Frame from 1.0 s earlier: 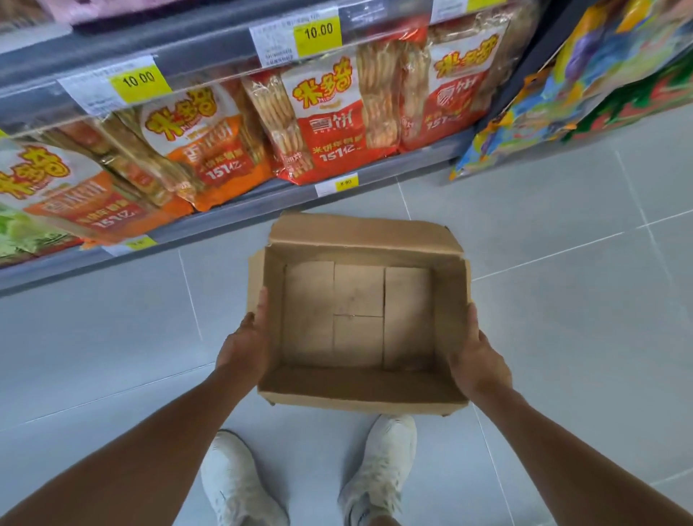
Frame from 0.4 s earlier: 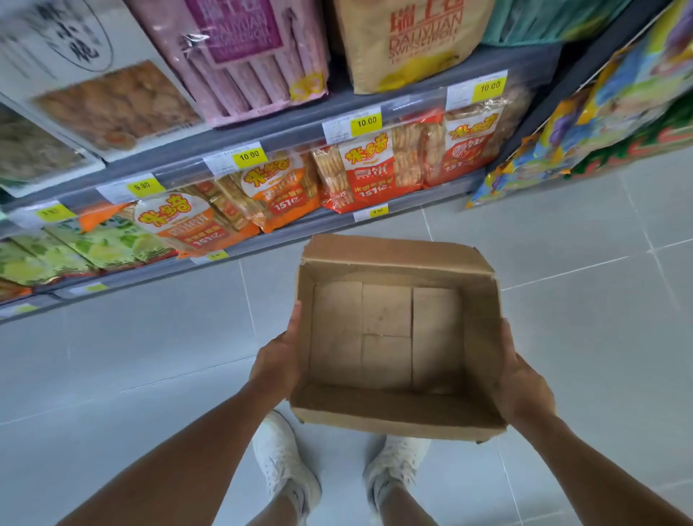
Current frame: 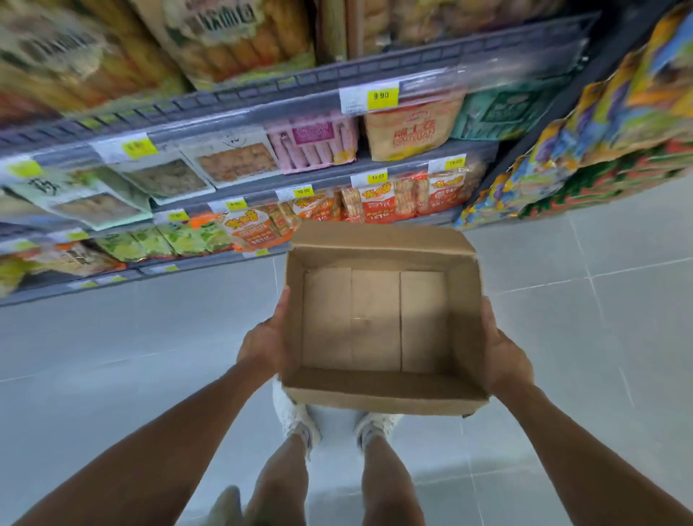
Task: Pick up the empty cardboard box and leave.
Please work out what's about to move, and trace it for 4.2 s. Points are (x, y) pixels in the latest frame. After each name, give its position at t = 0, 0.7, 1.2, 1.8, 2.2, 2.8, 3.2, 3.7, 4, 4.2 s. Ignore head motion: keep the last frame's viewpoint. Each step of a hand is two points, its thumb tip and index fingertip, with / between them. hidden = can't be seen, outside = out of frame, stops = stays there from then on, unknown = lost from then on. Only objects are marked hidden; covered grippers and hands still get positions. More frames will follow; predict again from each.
open brown cardboard box: (381, 320) (104, 440) outside outside outside outside outside outside outside outside
left hand: (288, 340)/(281, 285) outside outside outside unknown
right hand: (467, 349)/(484, 298) (280, 389)/(210, 310) outside outside outside outside outside outside outside outside

